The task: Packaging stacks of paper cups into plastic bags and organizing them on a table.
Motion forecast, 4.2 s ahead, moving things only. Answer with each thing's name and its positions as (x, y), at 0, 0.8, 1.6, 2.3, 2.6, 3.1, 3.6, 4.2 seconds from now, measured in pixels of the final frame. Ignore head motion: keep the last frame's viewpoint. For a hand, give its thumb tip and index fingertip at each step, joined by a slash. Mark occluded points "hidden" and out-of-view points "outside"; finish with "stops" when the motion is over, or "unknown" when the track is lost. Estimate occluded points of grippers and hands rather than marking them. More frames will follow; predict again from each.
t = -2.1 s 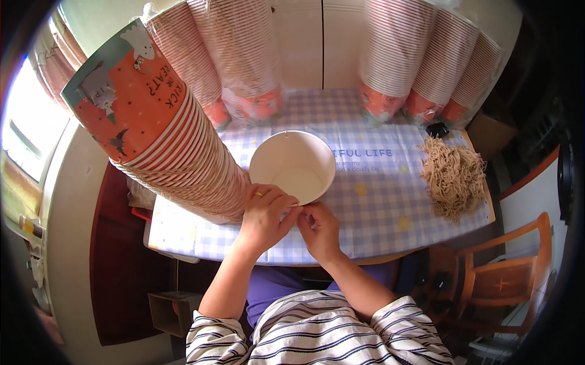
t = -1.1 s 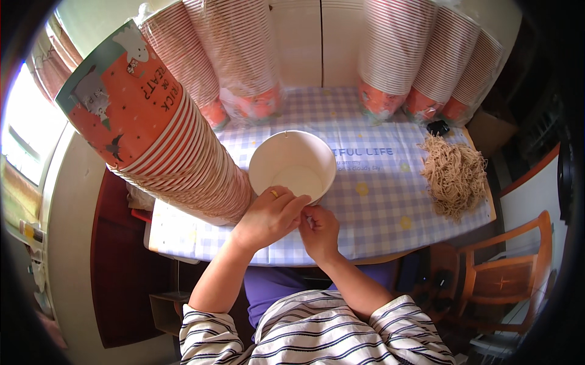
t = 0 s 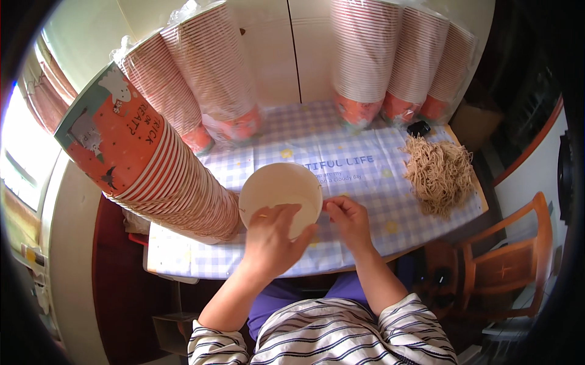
orange Halloween paper cup: (281, 198) (390, 189) (341, 192) (264, 246) (226, 244) (161, 10) (116, 104) (115, 127)
left hand: (308, 227)/(298, 209) (311, 218)/(307, 208) (313, 207)/(306, 209) (278, 229)/(280, 219) (272, 229)/(271, 219) (279, 232)/(281, 226) (283, 236)/(284, 229) (283, 236)/(284, 230)
right hand: (328, 205)/(323, 202) (307, 215)/(306, 211) (310, 215)/(311, 210) (307, 239)/(314, 225) (321, 215)/(323, 209) outside (91, 48)/(93, 58) (108, 79)/(113, 81)

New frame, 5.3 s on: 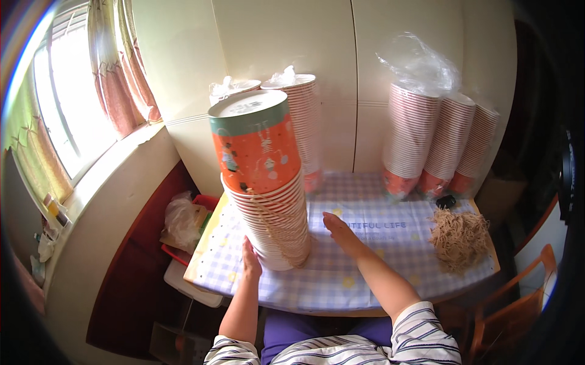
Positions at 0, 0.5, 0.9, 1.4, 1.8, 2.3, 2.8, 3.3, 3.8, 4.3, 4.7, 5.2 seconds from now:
orange Halloween paper cup: (255, 144) (314, 136) stops
stack of orange paper cups with twine handles: (267, 201) (317, 192) stops
clear plastic bag: (420, 66) (420, 66) (412, 63) (406, 64) (362, 47) (334, 69) (334, 119) (334, 132) (332, 135) (315, 147) (315, 145) (305, 159)
left hand: (243, 236)/(251, 227) (293, 231)/(296, 222) (284, 248)/(285, 242) (283, 249)/(286, 244) (235, 153)/(225, 138) (262, 114)/(263, 109) (275, 204)/(276, 201) (273, 219)/(275, 219) (263, 173)/(276, 157) (283, 237)/(285, 232) (265, 190)/(272, 172) (278, 235)/(270, 220)
right hand: (324, 217)/(322, 215) (398, 179)/(394, 176) (425, 63)/(429, 62) (387, 42)/(383, 44) (321, 66)/(313, 67) (335, 114)/(312, 102) (348, 220)/(345, 216) (354, 223)/(352, 220) (356, 175)/(346, 164) (345, 225)/(337, 227) (352, 186)/(347, 171) (351, 226)/(347, 223)

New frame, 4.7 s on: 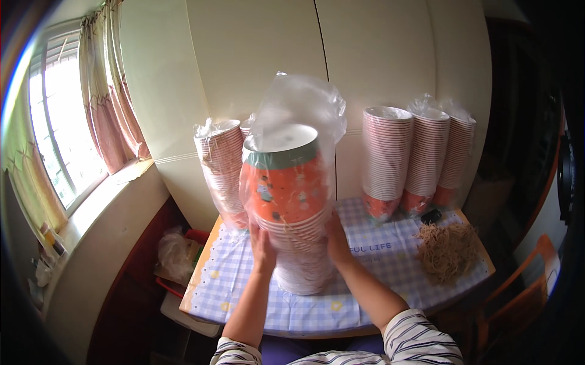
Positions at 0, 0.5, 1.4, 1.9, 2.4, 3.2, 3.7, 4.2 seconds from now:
orange Halloween paper cup: (284, 174) (284, 174) (284, 174) (284, 182) (288, 183) (346, 160) (405, 217) (350, 281)
stack of orange paper cups with twine handles: (292, 226) (292, 226) (292, 226) (296, 225) (296, 226) (328, 210) (316, 210) (327, 218)
clear plastic bag: (292, 181) (287, 193) (292, 200) (290, 206) (290, 206) (330, 195) (324, 210) (326, 214)
left hand: (248, 225)/(255, 208) (266, 266)/(258, 252) (266, 246)/(257, 228) (267, 247)/(260, 236) (264, 261)/(258, 255) (289, 272)/(291, 269) (258, 202)/(236, 188) (362, 158)/(344, 146)
right hand: (329, 216)/(325, 202) (336, 252)/(332, 249) (340, 229)/(338, 218) (281, 174)/(283, 139) (293, 178)/(293, 144) (360, 153)/(371, 130) (414, 231)/(411, 230) (358, 274)/(351, 269)

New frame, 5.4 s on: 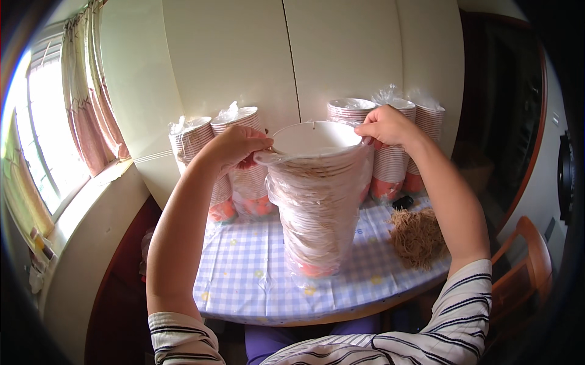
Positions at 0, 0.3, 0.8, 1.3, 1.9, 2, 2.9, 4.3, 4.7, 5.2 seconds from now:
clear plastic bag: (317, 201) (313, 181) (309, 157) (295, 146) (266, 153) (281, 158) (293, 180) (292, 175) (291, 158) (292, 121)
left hand: (270, 143)/(268, 144) (249, 107)/(248, 99) (291, 81)/(298, 71) (205, 99)/(207, 110) (199, 71)/(231, 105) (245, 65)/(286, 92) (308, 152)/(303, 149) (258, 155)/(252, 144) (257, 165)/(236, 155) (192, 14)/(181, 10)
right hand: (354, 127)/(363, 135) (353, 65)/(358, 74) (341, 8)/(334, 16) (331, 18)/(329, 26) (282, 124)/(287, 78) (294, 98)/(321, 19) (332, 226)/(338, 213) (328, 216)/(335, 209) (373, 122)/(373, 120) outside

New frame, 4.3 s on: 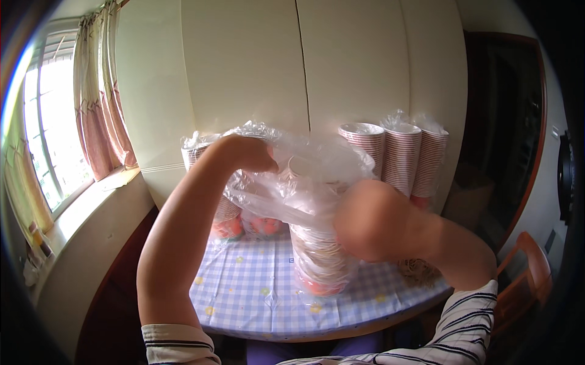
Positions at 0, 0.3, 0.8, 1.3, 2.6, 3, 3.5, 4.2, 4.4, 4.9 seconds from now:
clear plastic bag: (311, 196) (318, 180) (316, 146) (322, 167) (332, 177) (334, 182) (336, 184) (329, 189) (326, 193) (330, 194)
left hand: (277, 176)/(269, 165) (289, 185)/(263, 174) (228, 33)/(216, 27) (316, 18)/(307, 20) (346, 148)/(348, 150) (351, 155)/(341, 159) (352, 161)/(337, 159) (350, 165)/(351, 161) (350, 164)/(347, 158) (351, 165)/(346, 167)
right hand: (346, 234)/(353, 227) (390, 150)/(391, 148) (386, 26)/(410, 8) (285, 136)/(288, 111) (352, 65)/(353, 69) (421, 85)/(441, 95) (361, 129)/(347, 121) (343, 133)/(325, 135) (354, 149)/(329, 137) (379, 147)/(382, 149)

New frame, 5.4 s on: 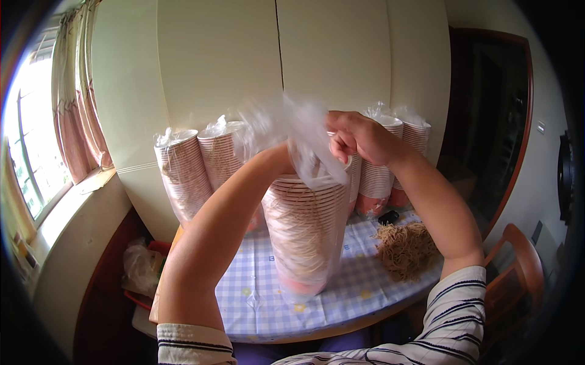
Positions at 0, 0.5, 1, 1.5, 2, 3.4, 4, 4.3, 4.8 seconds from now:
clear plastic bag: (305, 190) (318, 190) (323, 197) (306, 202) (313, 187) (317, 196) (319, 195) (319, 197) (322, 199)
left hand: (330, 170)/(334, 158) (339, 161)/(333, 164) (322, 122)/(319, 140) (310, 145)/(308, 151) (306, 141)/(303, 139) (312, 135)/(302, 137) (311, 110)/(315, 128) (302, 109)/(317, 129) (304, 106)/(328, 132)
right hand: (331, 117)/(316, 133) (360, 143)/(361, 133) (345, 141)/(352, 157) (311, 179)/(320, 192) (336, 120)/(316, 91) (353, 156)/(336, 137) (357, 123)/(348, 117) (347, 137)/(338, 138) (335, 155)/(328, 147)

